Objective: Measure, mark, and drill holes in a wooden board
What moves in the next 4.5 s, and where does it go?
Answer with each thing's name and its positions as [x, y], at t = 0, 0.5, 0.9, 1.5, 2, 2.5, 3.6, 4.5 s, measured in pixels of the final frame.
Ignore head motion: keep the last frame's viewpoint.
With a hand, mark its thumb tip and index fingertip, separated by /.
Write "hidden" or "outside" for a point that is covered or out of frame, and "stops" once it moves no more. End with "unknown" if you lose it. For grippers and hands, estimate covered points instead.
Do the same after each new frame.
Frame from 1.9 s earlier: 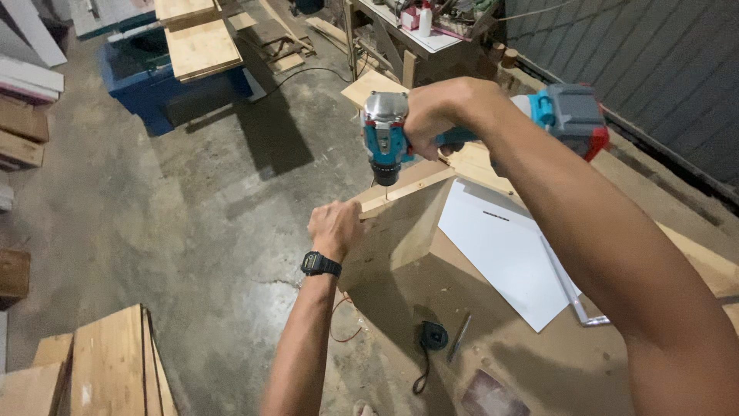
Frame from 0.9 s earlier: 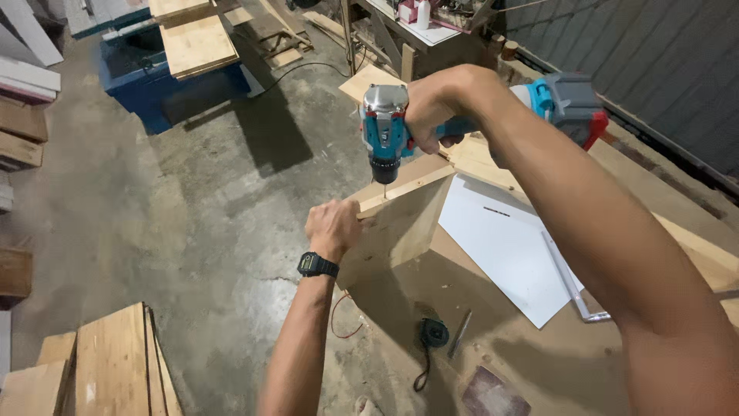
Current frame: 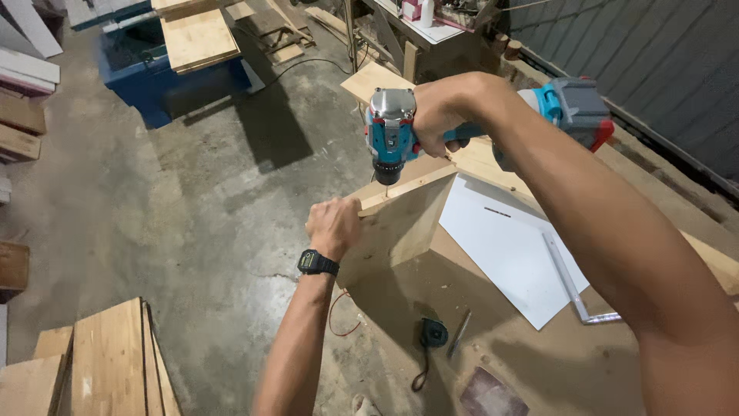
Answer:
left hand: [352, 219]/[348, 223] [374, 216]/[347, 223] [356, 216]/[353, 217] [362, 217]/[354, 219] [365, 218]/[355, 218] [358, 217]/[352, 220] stops
right hand: [442, 152]/[433, 144] [442, 151]/[434, 147] [439, 154]/[421, 148] [440, 158]/[423, 154] [439, 162]/[424, 158] [436, 162]/[424, 157] [438, 164]/[426, 159] [434, 162]/[422, 152]

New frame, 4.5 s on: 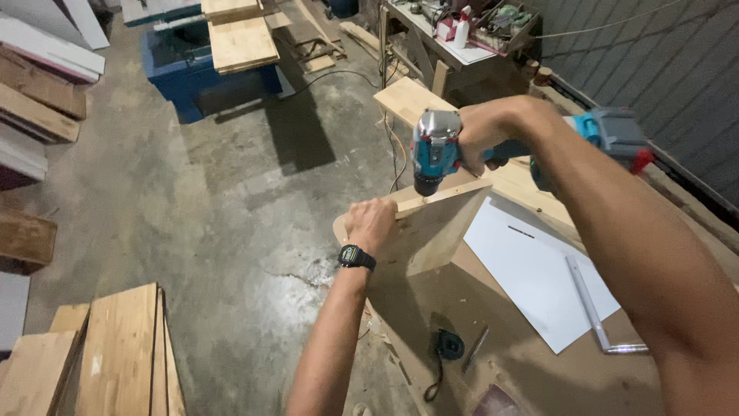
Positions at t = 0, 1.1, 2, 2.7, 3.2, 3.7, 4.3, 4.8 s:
teal cordless drill: [440, 149] [435, 136] [398, 160] [393, 158] [384, 162] [378, 159] [385, 157] [376, 161]
wooden board with holes in its edge: [430, 233] [415, 242] stops
left hand: [391, 218]/[391, 223] [370, 231]/[367, 219] [369, 231]/[369, 226] [367, 232]/[367, 221] [375, 234]/[348, 236] [373, 233]/[354, 233] [373, 233]/[357, 230] [363, 234]/[355, 232]
right hand: [476, 171]/[464, 162] [474, 167]/[446, 160] [430, 197]/[418, 182] [431, 192]/[418, 179] [427, 184]/[426, 174] [427, 179]/[430, 173] [429, 178]/[424, 167] [426, 175]/[423, 167]

